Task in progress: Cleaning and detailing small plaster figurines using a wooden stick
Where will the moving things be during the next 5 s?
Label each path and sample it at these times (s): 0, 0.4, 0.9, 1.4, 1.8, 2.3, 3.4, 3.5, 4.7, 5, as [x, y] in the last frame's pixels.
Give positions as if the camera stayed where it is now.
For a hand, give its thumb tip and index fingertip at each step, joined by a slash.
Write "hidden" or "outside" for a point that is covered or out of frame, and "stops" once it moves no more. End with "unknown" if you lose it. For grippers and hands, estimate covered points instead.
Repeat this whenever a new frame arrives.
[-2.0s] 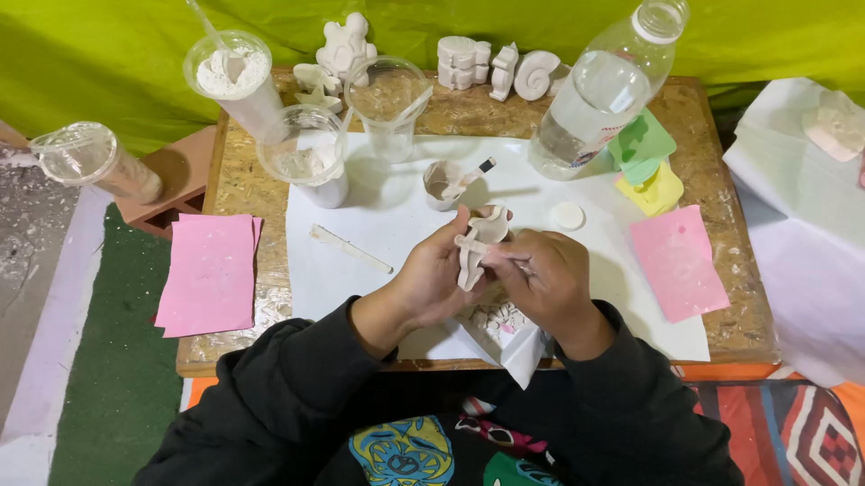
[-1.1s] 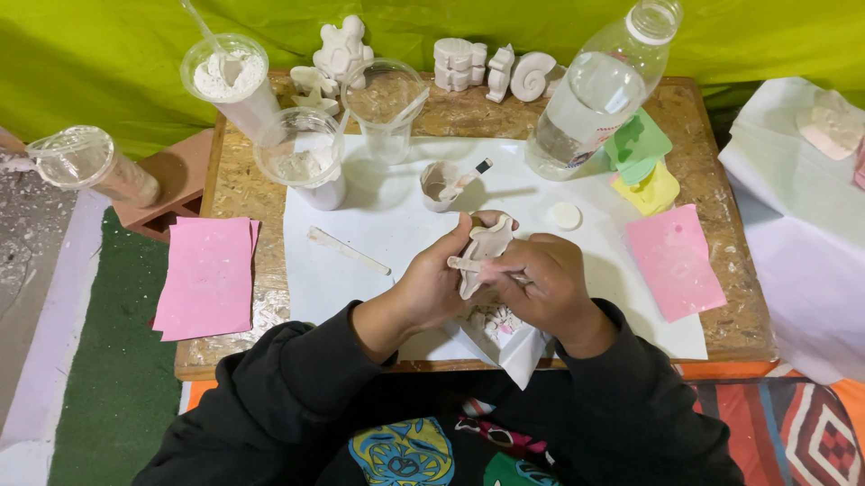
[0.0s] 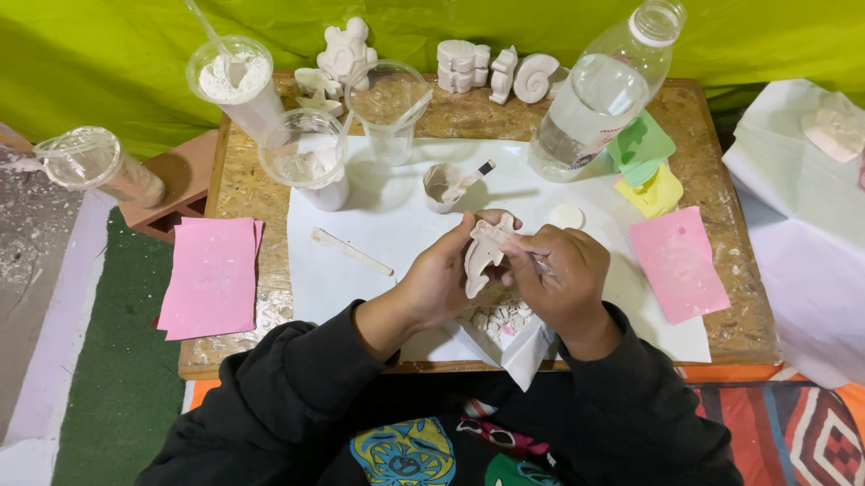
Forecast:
white plaster dolphin figurine: [485, 251] [489, 248] [503, 244] [507, 245] [479, 233] [480, 235] [511, 255] [514, 261] [485, 207] [484, 212]
plaster-stained wooden stick: [507, 240] [525, 230] [553, 233] [558, 234] [513, 230] [518, 242] [595, 258] [574, 282] [506, 276] [523, 282]
left hand: [471, 218]/[514, 224] [466, 217]/[506, 222] [476, 217]/[523, 208] [480, 222]/[523, 208] [450, 192]/[500, 180] [455, 196]/[503, 191] [515, 302]/[539, 272] [529, 290]/[541, 230] [464, 202]/[488, 165] [456, 195]/[486, 159]
right hand: [507, 238]/[523, 246] [520, 227]/[535, 230] [526, 224]/[539, 224] [541, 223]/[538, 228] [526, 238]/[523, 223] [510, 234]/[513, 232] [608, 268]/[616, 264] [572, 304]/[589, 243] [492, 300]/[484, 241] [518, 311]/[511, 237]

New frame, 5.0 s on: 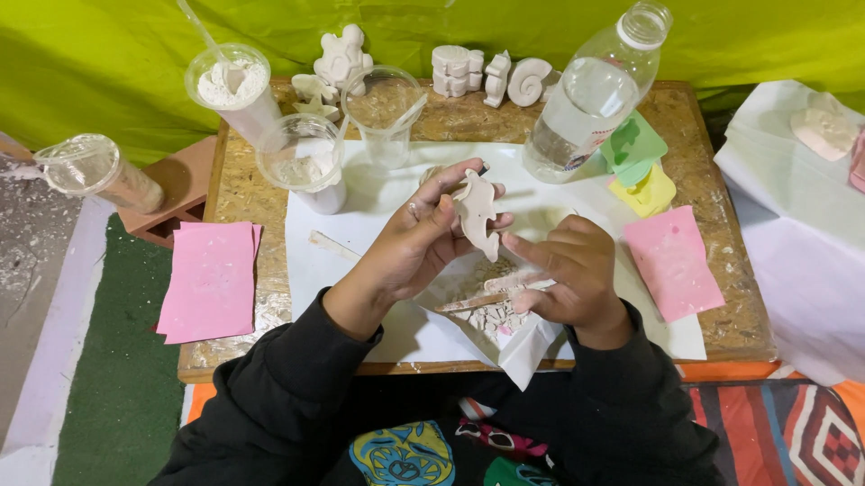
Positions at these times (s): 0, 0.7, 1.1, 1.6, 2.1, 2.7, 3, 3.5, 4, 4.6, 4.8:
white plaster dolphin figurine: [477, 213] [493, 226] [479, 215] [478, 227] [477, 230] [480, 233] [482, 236] [481, 239] [485, 238] [486, 227] [483, 226]
plaster-stained wooden stick: [516, 281] [497, 279] [511, 272] [525, 240] [516, 246] [516, 255] [514, 262] [520, 248] [526, 239] [518, 242] [513, 241]
left hand: [449, 197]/[479, 161] [473, 220]/[494, 179] [450, 195]/[485, 165] [441, 186]/[507, 187] [436, 183]/[503, 190] [431, 183]/[508, 199] [434, 182]/[512, 203] [444, 187]/[511, 203] [468, 203]/[514, 208] [487, 218]/[509, 199] [484, 216]/[506, 197]
right hand: [512, 309]/[504, 238] [487, 314]/[498, 214] [515, 288]/[494, 234] [520, 232]/[528, 232] [508, 231]/[517, 244] [505, 233]/[514, 249] [503, 242]/[510, 253] [512, 232]/[518, 241] [518, 225]/[527, 237] [504, 233]/[515, 237] [501, 230]/[514, 233]

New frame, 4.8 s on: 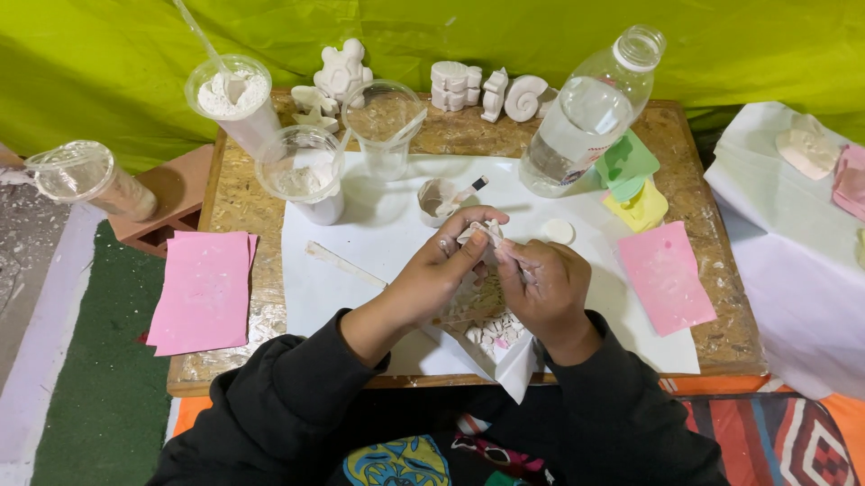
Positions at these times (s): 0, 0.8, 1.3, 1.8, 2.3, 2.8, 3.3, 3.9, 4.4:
left hand: [483, 230]/[504, 212] [481, 235]/[499, 224] [469, 225]/[504, 211] [459, 222]/[503, 212] [457, 224]/[506, 216] [468, 241]/[506, 224] [467, 242]/[508, 225] [479, 248]/[511, 224] [457, 231]/[497, 215]
right hand: [499, 244]/[511, 247] [495, 251]/[507, 252] [502, 249]/[506, 241] [507, 252]/[505, 234] [522, 255]/[515, 238] [519, 250]/[515, 235] [518, 251]/[516, 241] [517, 251]/[518, 241] [520, 261]/[519, 245]

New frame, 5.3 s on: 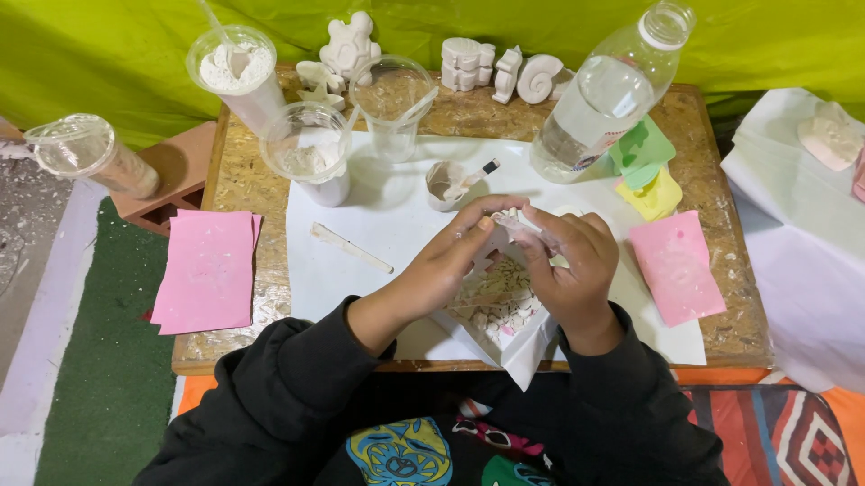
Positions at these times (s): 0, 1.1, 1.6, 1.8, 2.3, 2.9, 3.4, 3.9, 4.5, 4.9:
white plaster dolphin figurine: [504, 229] [502, 236] [487, 226] [491, 225] stops
plaster-stained wooden stick: [526, 231] [524, 237] [527, 238] [517, 242] [522, 241] [523, 238] [525, 238] [522, 239] [514, 242] [504, 248]
left hand: [486, 212]/[526, 192] [494, 216]/[525, 210] [470, 209]/[507, 177] [469, 209]/[503, 177] [477, 216]/[494, 172] [475, 214]/[498, 174] stops
right hand: [524, 232]/[526, 209] [523, 230]/[521, 221] [525, 241]/[527, 225] [514, 240]/[512, 231] [525, 241]/[523, 226] [524, 239]/[522, 229] [530, 238]/[527, 227] [515, 242]/[527, 227] [511, 246]/[515, 235] [509, 247]/[510, 242]

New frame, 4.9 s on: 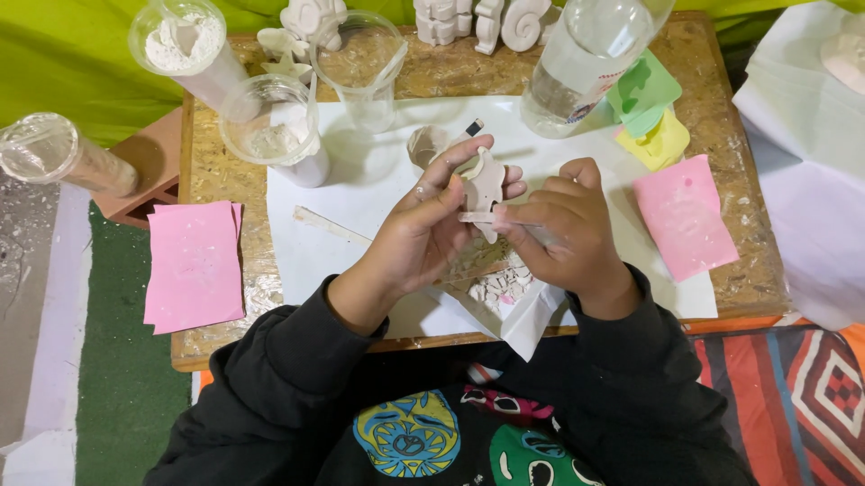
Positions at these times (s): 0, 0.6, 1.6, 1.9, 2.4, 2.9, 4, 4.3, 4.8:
plaster-stained wooden stick: [492, 217] [515, 210] [507, 226] [507, 221] [516, 206] [510, 206] [507, 221] [496, 224] [490, 223]
left hand: [457, 179]/[487, 139] [449, 174]/[488, 141] [436, 169]/[473, 137] [436, 168]/[473, 136] [441, 172]/[476, 138] [454, 179]/[490, 145] [458, 181]/[494, 157] stops
right hand: [497, 216]/[498, 211] [506, 205]/[512, 201] [484, 213]/[492, 204] [488, 213]/[495, 205] [502, 200]/[512, 194] [499, 209]/[506, 190] [508, 222]/[502, 213] [492, 222]/[496, 219] [494, 220]/[497, 220]

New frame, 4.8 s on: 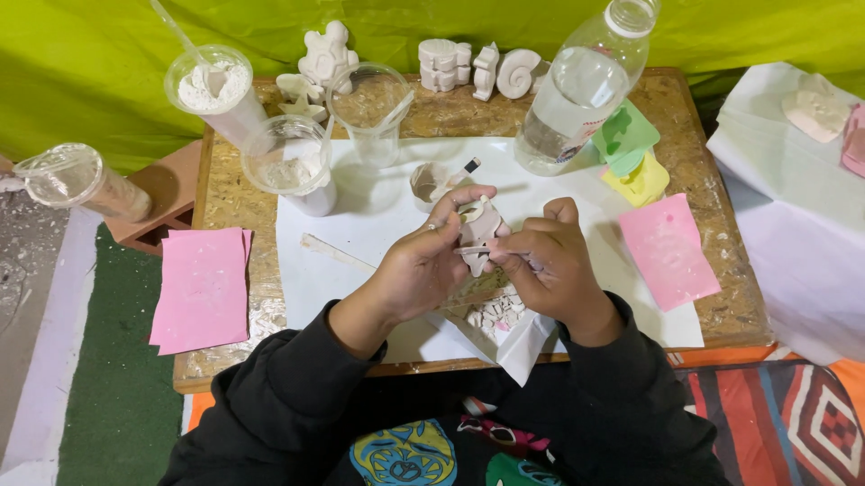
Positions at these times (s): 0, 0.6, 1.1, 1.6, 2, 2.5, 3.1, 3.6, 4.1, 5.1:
white plaster dolphin figurine: [478, 235] [475, 214] [475, 222] [469, 214] [480, 228] [492, 232] [484, 231] [496, 239] [490, 242] [516, 228]
plaster-stained wooden stick: [487, 250] [500, 287] [485, 302] stops
left hand: [457, 213]/[491, 191] [486, 239]/[483, 177] [460, 212]/[479, 171] [443, 199]/[475, 164] [463, 211]/[494, 177] [493, 248]/[502, 195] [509, 272]/[500, 187] [499, 255]/[500, 203] [500, 265]/[492, 208] [483, 243]/[485, 218]
right hand: [490, 249]/[493, 249] [485, 280]/[489, 266] [485, 265]/[488, 201] [494, 292]/[496, 279] [495, 267]/[477, 216] [504, 287]/[494, 218] [525, 312]/[491, 258] [497, 278]/[513, 271] [518, 268]/[513, 225] [558, 222]/[576, 176]

